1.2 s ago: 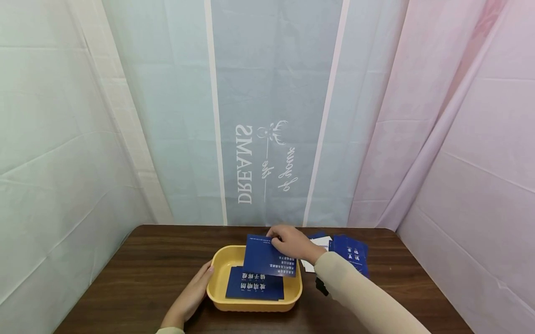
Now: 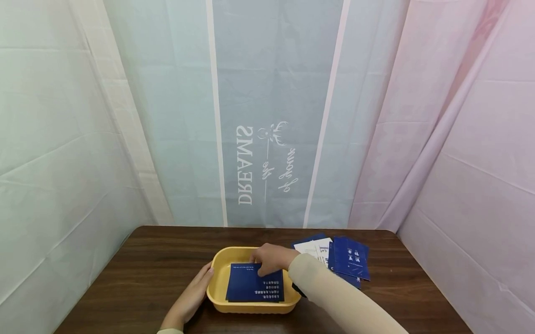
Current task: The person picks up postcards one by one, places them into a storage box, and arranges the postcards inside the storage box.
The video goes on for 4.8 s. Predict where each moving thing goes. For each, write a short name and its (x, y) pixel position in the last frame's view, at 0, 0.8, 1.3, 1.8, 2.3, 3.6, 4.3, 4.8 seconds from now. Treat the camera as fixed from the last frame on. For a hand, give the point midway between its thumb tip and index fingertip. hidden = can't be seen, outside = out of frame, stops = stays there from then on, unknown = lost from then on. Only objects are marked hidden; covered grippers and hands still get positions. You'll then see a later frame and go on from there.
right hand: (257, 275) (259, 281) (259, 281) (259, 279) (258, 270) (321, 251) (350, 257) (364, 261)

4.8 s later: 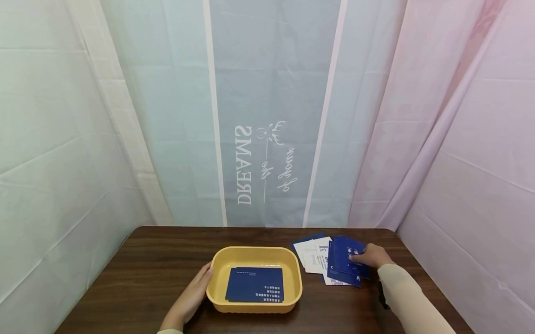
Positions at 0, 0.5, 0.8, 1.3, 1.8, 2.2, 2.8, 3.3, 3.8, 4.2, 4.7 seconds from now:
blue postcard with four large characters: (349, 258) (350, 258) (350, 258) (350, 259) (349, 256) (347, 253) (342, 246) (331, 238) (308, 239) (286, 245) (271, 251)
right hand: (364, 260) (366, 262) (367, 262) (367, 261) (363, 263) (366, 251) (366, 238) (353, 229) (325, 226) (301, 229) (285, 234)

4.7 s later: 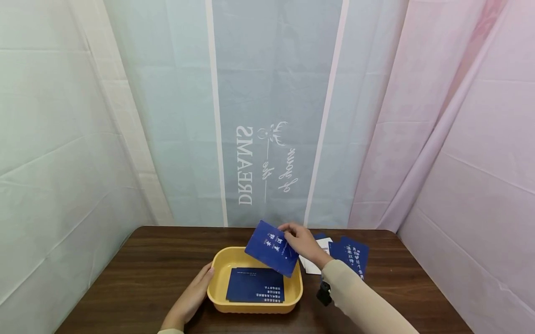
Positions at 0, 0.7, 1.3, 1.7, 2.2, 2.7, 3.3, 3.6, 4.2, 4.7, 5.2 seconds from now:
blue postcard with four large characters: (273, 249) (256, 263) (254, 276) (255, 282) (255, 285) stops
right hand: (285, 234) (266, 249) (259, 262) (255, 271) (254, 277) (254, 282) (254, 282) (254, 282) (255, 279) (266, 269) (285, 259)

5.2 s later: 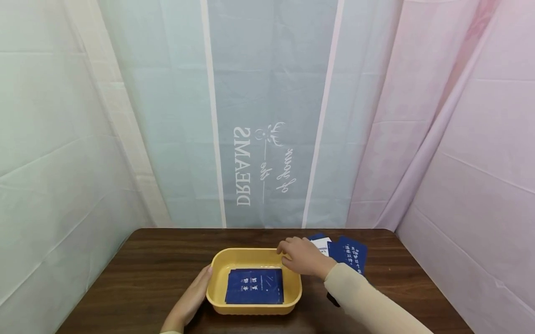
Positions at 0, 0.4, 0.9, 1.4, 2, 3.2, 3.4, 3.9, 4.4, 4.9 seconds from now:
blue postcard with crescent moon: (345, 257) (345, 257) (345, 257) (345, 257) (346, 263) (346, 257) (346, 254) (344, 248) (326, 248) (300, 252)
right hand: (284, 260) (307, 259) (336, 263) (350, 264) (358, 264) (365, 251) (365, 247) (356, 243) (337, 239) (307, 237)

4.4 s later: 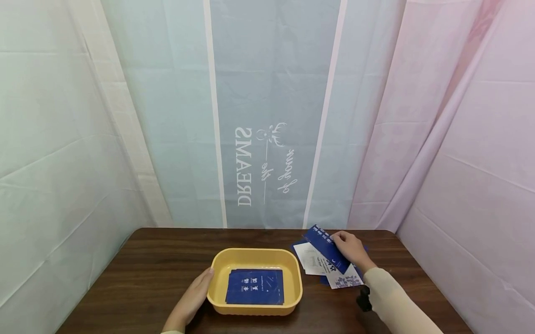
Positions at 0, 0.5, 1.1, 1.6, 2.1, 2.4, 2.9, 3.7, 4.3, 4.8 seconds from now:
blue postcard with crescent moon: (327, 250) (301, 254) (277, 263) (262, 268) (256, 279) (254, 281) (254, 283) stops
right hand: (338, 240) (308, 238) (282, 244) (266, 252) (259, 264) (258, 270) (259, 273) stops

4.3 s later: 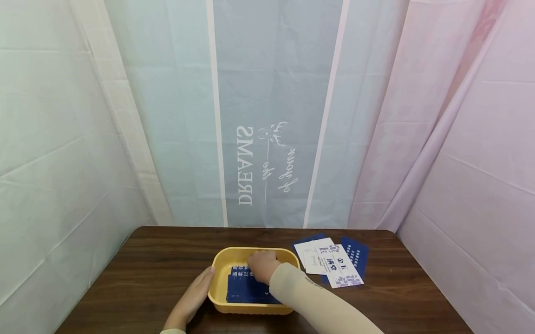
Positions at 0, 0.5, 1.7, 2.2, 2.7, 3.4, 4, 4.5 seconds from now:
right hand: (259, 272) (262, 272) (275, 267) (302, 254) (331, 260) (346, 264) (351, 266) (351, 266)

